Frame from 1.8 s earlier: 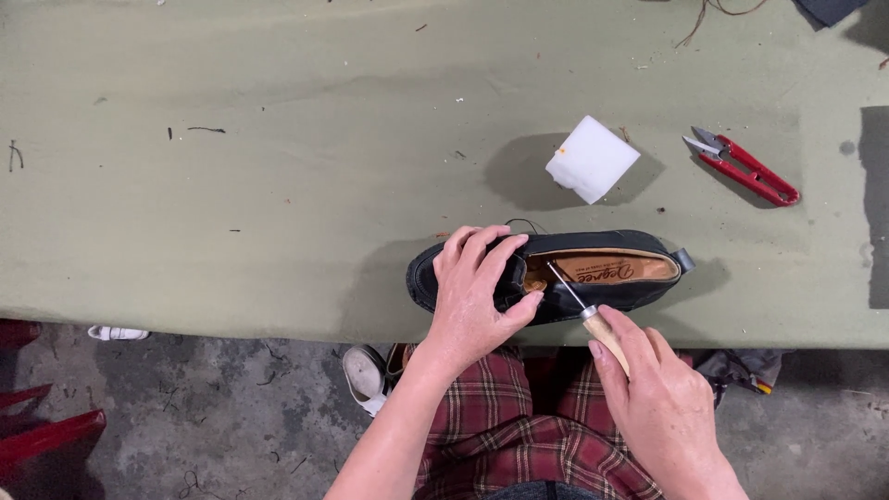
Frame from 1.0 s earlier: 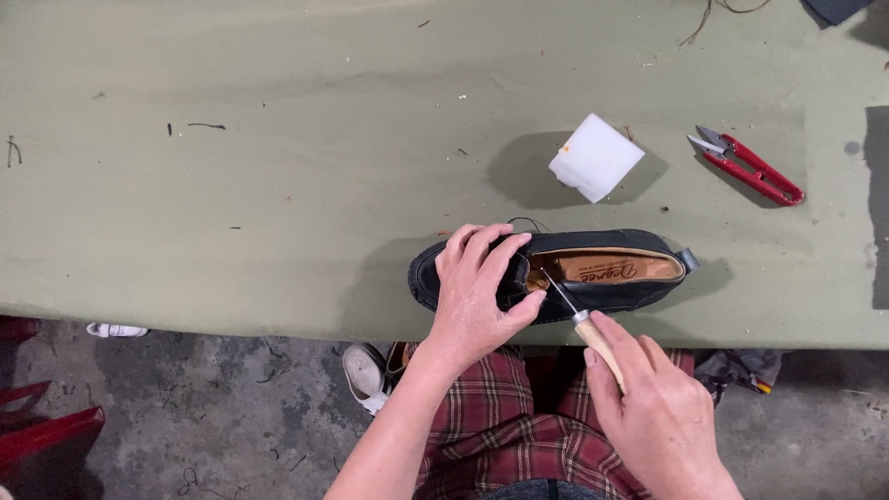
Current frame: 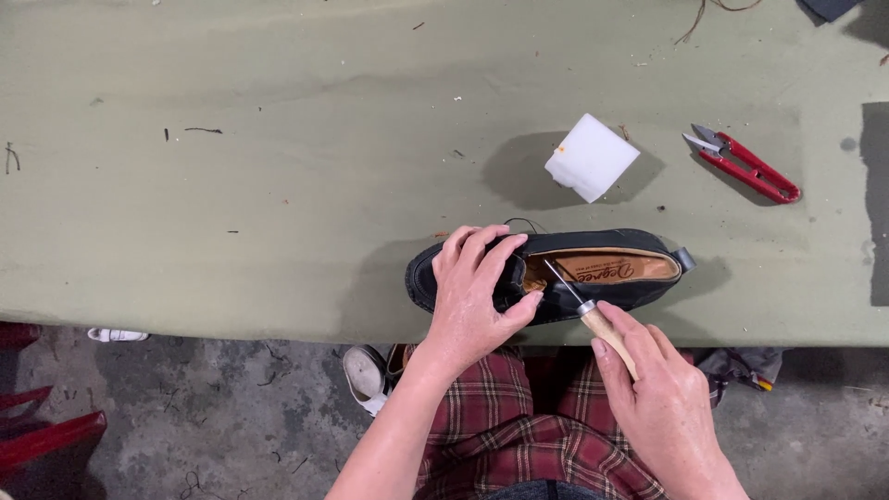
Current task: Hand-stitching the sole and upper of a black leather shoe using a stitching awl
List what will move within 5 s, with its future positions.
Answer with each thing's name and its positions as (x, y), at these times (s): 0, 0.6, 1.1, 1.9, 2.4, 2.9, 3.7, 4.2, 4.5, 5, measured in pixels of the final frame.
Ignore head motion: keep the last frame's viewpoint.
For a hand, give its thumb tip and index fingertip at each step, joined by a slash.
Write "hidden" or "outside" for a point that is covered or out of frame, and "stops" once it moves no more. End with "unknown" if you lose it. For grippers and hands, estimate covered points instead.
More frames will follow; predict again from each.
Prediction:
wooden-handled stitching awl: (590, 314) (602, 314) (571, 319) (584, 317) (586, 313) (591, 304) (594, 306) (595, 305) (598, 308) (620, 310)
right hand: (600, 346)/(605, 308) (612, 348)/(616, 303) (582, 342)/(580, 310) (595, 340)/(595, 308) (598, 345)/(600, 302) (609, 329)/(607, 300) (610, 326)/(598, 298) (611, 325)/(599, 297) (614, 327)/(597, 299) (637, 339)/(629, 305)

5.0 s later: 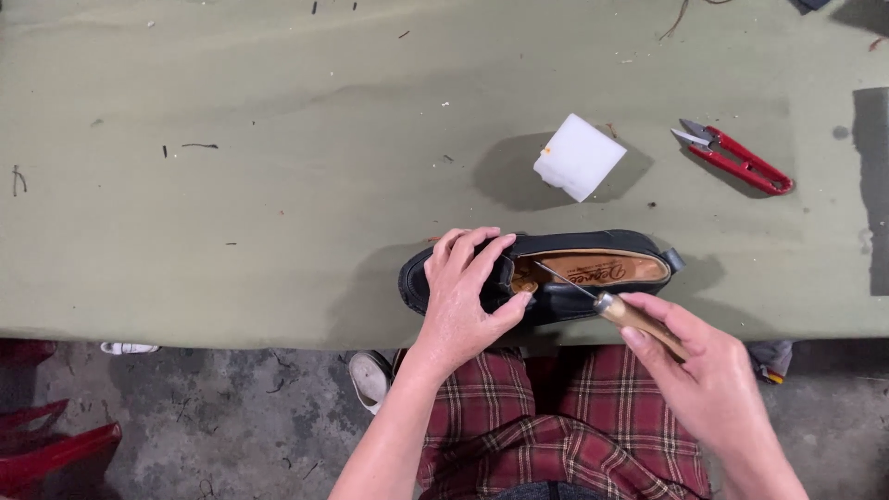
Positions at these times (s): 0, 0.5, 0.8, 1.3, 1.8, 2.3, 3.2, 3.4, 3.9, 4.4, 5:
wooden-handled stitching awl: (611, 307) (603, 316) (593, 312) (582, 308) (583, 311) (594, 309) (605, 312) (609, 313) (632, 315) (672, 350) (653, 322)
right hand: (628, 336)/(621, 302) (625, 342)/(621, 306) (612, 340)/(611, 306) (598, 335)/(602, 300) (597, 338)/(603, 304) (603, 337)/(616, 305) (612, 339)/(617, 311) (617, 339)/(618, 309) (640, 345)/(640, 313) (700, 387)/(691, 346) (678, 360)/(678, 323)

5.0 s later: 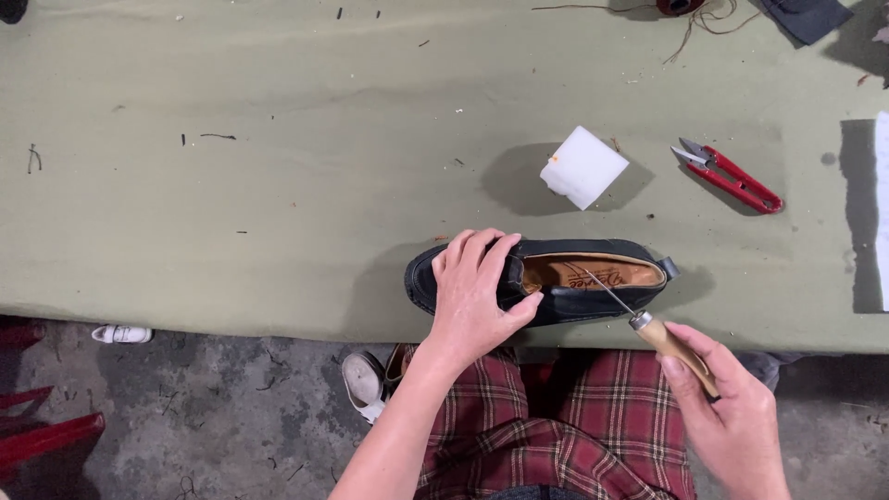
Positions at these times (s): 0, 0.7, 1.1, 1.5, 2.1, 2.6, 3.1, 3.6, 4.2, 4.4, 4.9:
black leather shoe: (539, 282) (542, 289) (542, 299) (535, 289) (536, 292) (537, 296) (539, 294) (540, 293) (533, 271) (528, 260) (524, 239)
wooden-handled stitching awl: (647, 326) (696, 331) (689, 323) (702, 337) (650, 338) (618, 311) (616, 304) (614, 301) (601, 258) (616, 246) (614, 289)
black stitching thread: hidden hidden hidden hidden (527, 241) (525, 237) (531, 224) (534, 229) (525, 238) (519, 219) (508, 192)
left hand: (533, 294)/(516, 242) (537, 300)/(520, 255) (512, 309)/(527, 275) (525, 301)/(546, 304) (556, 323)/(558, 320) (522, 295)/(531, 284) (528, 262)/(525, 279) (528, 264)/(518, 271) (511, 237)/(515, 239) (503, 217)/(504, 213) (492, 180)/(492, 179)
right hand: (669, 363)/(670, 329) (701, 373)/(703, 333) (681, 352)/(660, 352) (683, 364)/(657, 347) (603, 330)/(622, 342) (588, 302)/(603, 284) (586, 298)/(602, 281) (586, 297)/(603, 280) (577, 260)/(594, 247) (581, 251)/(596, 239) (584, 290)/(590, 265)

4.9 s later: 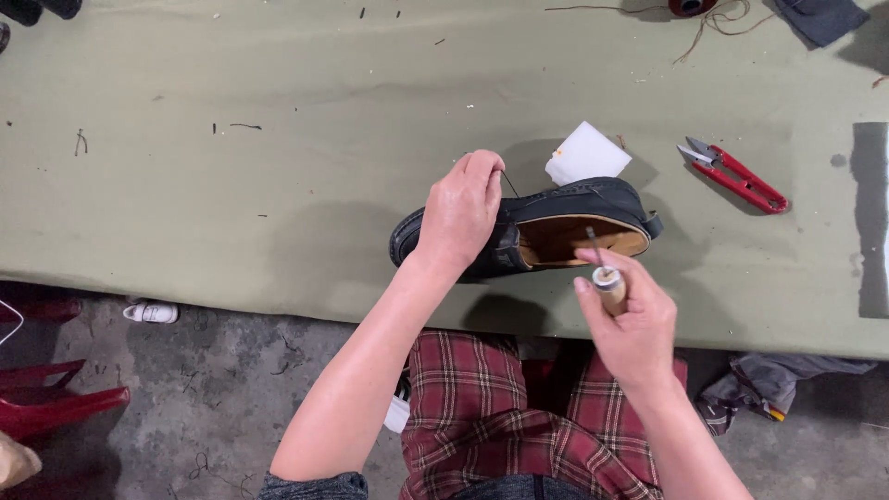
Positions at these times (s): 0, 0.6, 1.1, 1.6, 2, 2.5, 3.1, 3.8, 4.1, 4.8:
black leather shoe: (525, 232) (530, 236) (513, 256) stops
wooden-handled stitching awl: (607, 281) (582, 274) (544, 331) (588, 323) (575, 288) (573, 280) (603, 277) (573, 276) stops
left hand: (495, 173)/(495, 172) (498, 161)/(501, 160) (489, 183)/(497, 184) (491, 177)/(503, 178) (490, 178)/(502, 180) (489, 178)/(499, 180) (484, 169)/(493, 175) (483, 171)/(493, 174) (476, 166)/(486, 168) (461, 155)/(472, 156)
right hand: (578, 280)/(584, 256) (565, 273)/(567, 252) (536, 312)/(537, 307) (565, 320)/(571, 298) (576, 304)/(581, 282) (581, 286)/(582, 274) (662, 313)/(620, 278) (577, 281)/(581, 271) (577, 280)/(584, 275) (584, 279)/(591, 273)

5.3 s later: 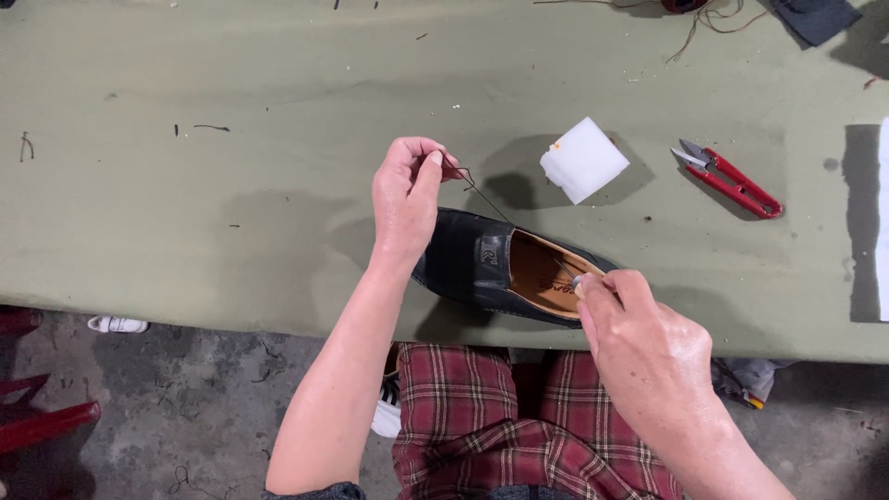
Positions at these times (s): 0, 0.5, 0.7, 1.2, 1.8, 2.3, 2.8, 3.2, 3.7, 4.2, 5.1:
black leather shoe: (508, 267) (508, 267) (508, 267) (508, 267) (508, 267) (508, 267) (508, 267) (508, 267) (508, 267) (514, 269) (508, 306)
wooden-handled stitching awl: (581, 286) (585, 291) (569, 286) (566, 283) (573, 289) (568, 285) (573, 289) (623, 300) (656, 294) (655, 298) (681, 348)
black stitching thread: (483, 196) (500, 188) (505, 187) (518, 192) (540, 204) (538, 214) (536, 227) (433, 275) (353, 312) (416, 193) (416, 193)
left hand: (431, 156)/(443, 156) (471, 146)/(481, 144) (479, 142)/(492, 141) (491, 132)/(506, 132) (536, 150)/(551, 155) (548, 159)/(560, 157) (603, 188)/(625, 177) (399, 301)/(412, 290) (267, 334)/(272, 305) (498, 290)/(504, 214) (504, 341)/(510, 351)
right hand: (590, 292)/(606, 284) (592, 301)/(595, 284) (580, 292)/(578, 278) (574, 291)/(575, 275) (581, 297)/(580, 280) (572, 296)/(576, 283) (579, 304)/(584, 287) (628, 316)/(632, 287) (662, 312)/(670, 278) (603, 303)/(637, 284) (620, 323)/(641, 349)

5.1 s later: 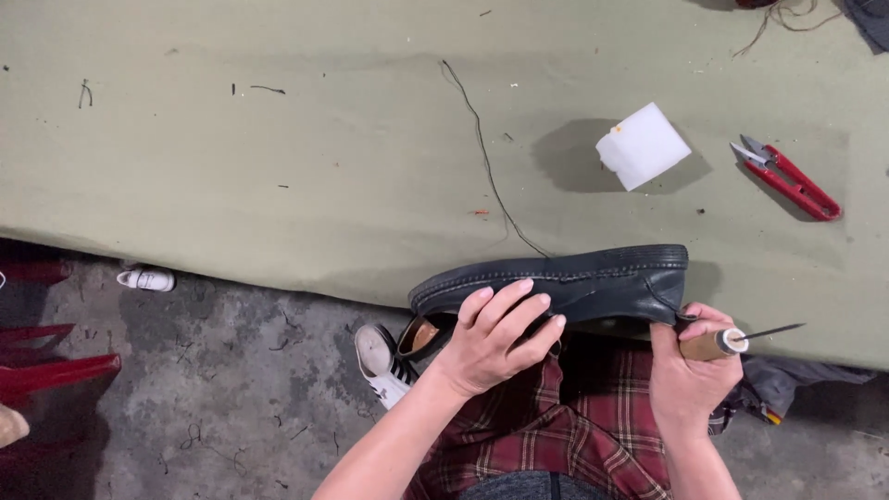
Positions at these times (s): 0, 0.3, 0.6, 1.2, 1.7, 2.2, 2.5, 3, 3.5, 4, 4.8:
black leather shoe: (550, 286) (552, 280) (553, 277) (554, 277) (551, 273) (553, 269) (550, 270) (550, 266) (554, 266) (552, 268) (545, 233)
wooden-handled stitching awl: (725, 342) (726, 336) (724, 331) (719, 325) (720, 317) (736, 329) (734, 329) (715, 345) (619, 344) (614, 340) (608, 313)
black stitching thread: (486, 160) (486, 160) (483, 139) (486, 134) (484, 139) (480, 130) (479, 129) (478, 131) (481, 137) (479, 139) (479, 121)
left hand: (551, 316)/(560, 324) (570, 340)/(561, 304) (531, 251)/(561, 244) (552, 254)/(558, 260) (539, 246)/(541, 252) (534, 232)/(540, 236) (531, 228)/(536, 234) (532, 231)/(536, 239) (535, 233)/(541, 244) (526, 236)/(534, 249) (504, 190)/(512, 197)
right hand: (661, 314)/(683, 340) (660, 318)/(686, 337) (660, 314)/(684, 336) (657, 312)/(682, 331) (659, 305)/(683, 311) (670, 310)/(695, 344) (669, 313)/(689, 344) (662, 331)/(684, 347) (616, 366)/(617, 316) (615, 359)/(615, 307) (604, 329)/(611, 287)

